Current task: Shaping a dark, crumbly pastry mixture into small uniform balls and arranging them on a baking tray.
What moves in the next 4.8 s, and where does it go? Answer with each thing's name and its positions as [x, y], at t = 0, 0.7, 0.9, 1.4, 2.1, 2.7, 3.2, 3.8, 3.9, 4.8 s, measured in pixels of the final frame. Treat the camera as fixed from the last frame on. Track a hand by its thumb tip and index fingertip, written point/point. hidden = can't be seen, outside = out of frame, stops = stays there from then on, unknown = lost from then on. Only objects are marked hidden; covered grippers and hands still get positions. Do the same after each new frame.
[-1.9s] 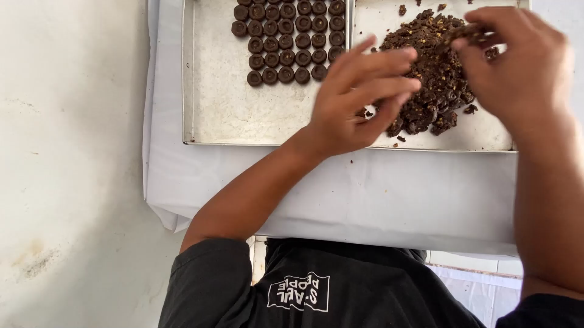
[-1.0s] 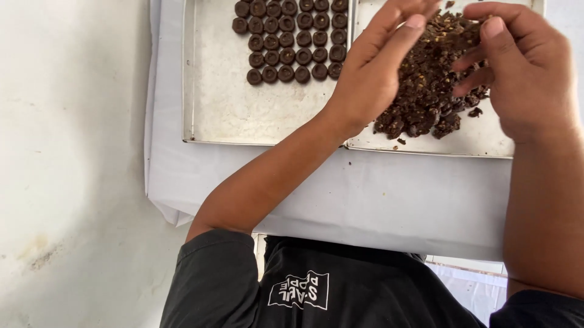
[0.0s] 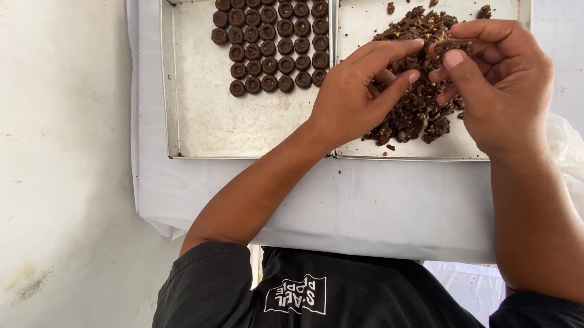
small dark dough ball: [448, 48] hidden hidden hidden hidden hidden hidden hidden [334, 101] hidden
left hand: [413, 77]/[419, 47] [338, 39]/[414, 33] [346, 42]/[420, 44] [344, 45]/[426, 46] [321, 39]/[409, 22] [316, 35]/[389, 9] [320, 44]/[411, 23] [293, 43]/[378, 6] [258, 34]/outside [316, 45]/[409, 27]
right hand: [450, 51]/[455, 36] [364, 117]/[354, 74] [363, 126]/[356, 61] [357, 162]/[347, 94] [360, 148]/[354, 84] [363, 147]/[356, 88] [365, 154]/[360, 85] [357, 146]/[347, 93] [349, 160]/[335, 117] [350, 151]/[342, 98]

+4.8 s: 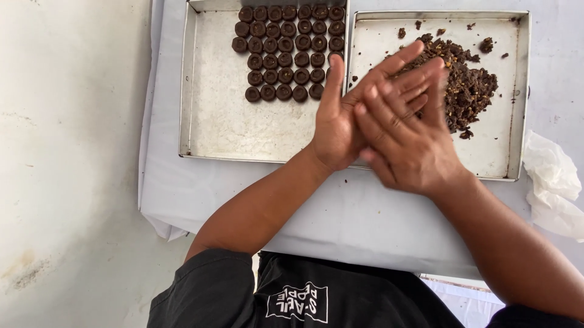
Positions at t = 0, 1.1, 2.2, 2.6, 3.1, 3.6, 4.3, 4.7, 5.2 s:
left hand: [334, 57]/[420, 48] [310, 54]/[379, 27] [324, 66]/[402, 49] [346, 77]/[421, 69] [316, 52]/[404, 44] [336, 51]/[416, 53] [335, 44]/[406, 56] [344, 47]/[423, 61] [335, 48]/[416, 63]
right hand: [360, 157]/[355, 107] [366, 154]/[364, 95] [378, 155]/[374, 98] [362, 183]/[348, 120] [353, 186]/[340, 140] [348, 170]/[339, 119] [370, 173]/[377, 153] [356, 174]/[383, 167] [346, 172]/[377, 170]

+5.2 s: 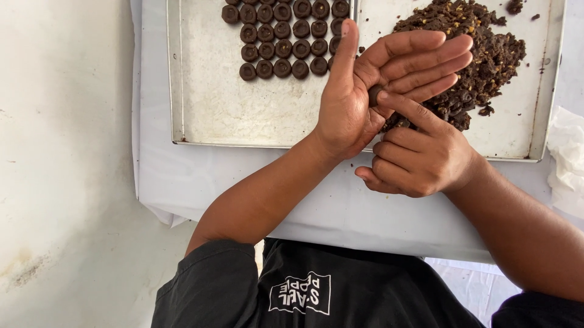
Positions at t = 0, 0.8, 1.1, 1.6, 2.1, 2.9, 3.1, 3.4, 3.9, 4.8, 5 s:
small dark dough ball: [376, 95] [376, 93] [375, 92] [374, 92] [364, 92] [376, 101] [384, 107] [379, 102] [377, 101] [384, 115] [410, 104]
left hand: [345, 25]/[443, 41] [367, 30]/[433, 59] [364, 28]/[430, 59] [357, 27]/[422, 53] [310, 26]/[406, 18] [334, 32]/[431, 36] [341, 40]/[449, 23] [320, 36]/[431, 6] [313, 37]/[420, 1] [345, 43]/[425, 24] [420, 81]/[425, 63]
right hand: [357, 169]/[392, 164] [351, 168]/[383, 165] [351, 165]/[383, 164] [350, 161]/[384, 164] [411, 143]/[408, 118] [390, 121]/[389, 106] [386, 115]/[396, 87] [385, 121]/[386, 80] [387, 120]/[385, 81] [389, 116]/[397, 105] [411, 106]/[420, 96]

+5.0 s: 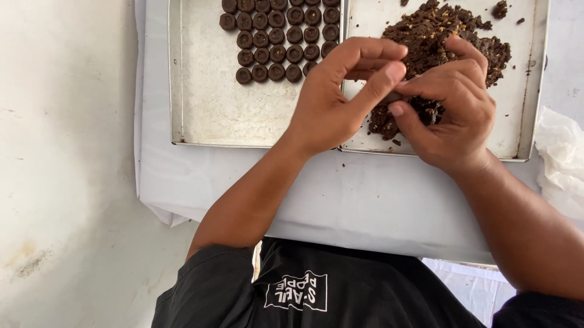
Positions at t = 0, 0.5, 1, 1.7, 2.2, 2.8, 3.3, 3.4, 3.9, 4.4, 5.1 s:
small dark dough ball: [392, 97] [396, 92] [233, 58] [225, 38] stops
left hand: [397, 73]/[402, 56] [387, 97]/[392, 84] [234, 56]/[232, 51] [220, 43]/[220, 31] [219, 40]/[221, 23] [260, 25]/[240, 19] [339, 53]/[328, 22] [334, 53]/[322, 23] [326, 62]/[312, 34] [337, 72]/[322, 42] [345, 79]/[336, 54]
right hand: [393, 99]/[402, 89] [400, 99]/[408, 87] [398, 97]/[394, 91] [391, 97]/[384, 101] [391, 96]/[383, 98] [466, 36]/[474, 22] [481, 21]/[476, 25] [478, 20]/[468, 23] unknown

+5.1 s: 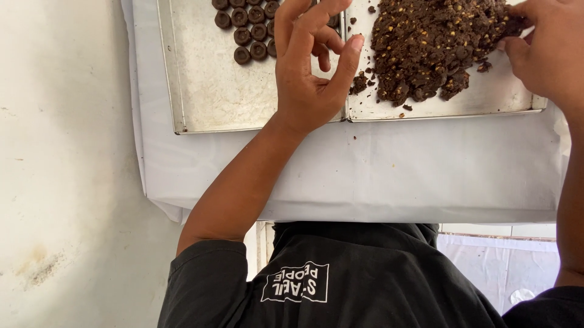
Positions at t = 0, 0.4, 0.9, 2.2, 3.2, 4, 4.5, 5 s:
small dark dough ball: [516, 25] [524, 45] [502, 61] outside [421, 10] [427, 21] [397, 32] [428, 17]
left hand: [355, 39]/[346, 8] [362, 47]/[358, 17] [362, 40]/[357, 14] [428, 22]/outside [436, 20]/outside [415, 32]/outside [343, 7]/outside [408, 20]/outside
right hand: [502, 39]/[511, 17] [519, 56]/[524, 36] [495, 67]/[504, 49] [476, 3]/outside [442, 4]/outside [436, 31]/outside [406, 57]/[394, 4] [433, 26]/[439, 1]

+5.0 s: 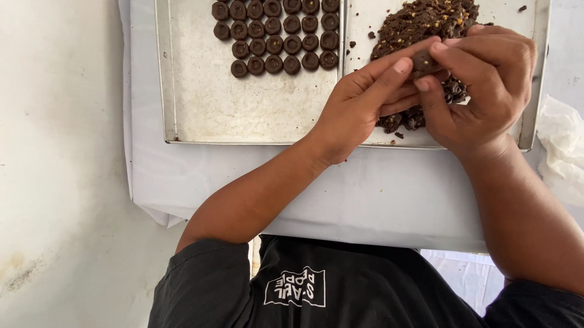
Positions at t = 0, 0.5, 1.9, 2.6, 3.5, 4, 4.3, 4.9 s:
small dark dough ball: [423, 63] [418, 59] [418, 62] hidden hidden hidden [336, 97] hidden
left hand: [403, 64]/[430, 38] [413, 78]/[413, 46] [408, 71]/[408, 51] [341, 30]/[409, 27] [280, 23]/outside [293, 36]/[370, 4] [257, 24]/outside [300, 31]/[396, 9]
right hand: [427, 73]/[435, 50] [426, 67]/[436, 57] [425, 73]/[435, 64] [378, 98]/[363, 89] [353, 151]/[341, 97] [343, 168]/[327, 109] [349, 164]/[333, 120] [354, 140]/[351, 76]

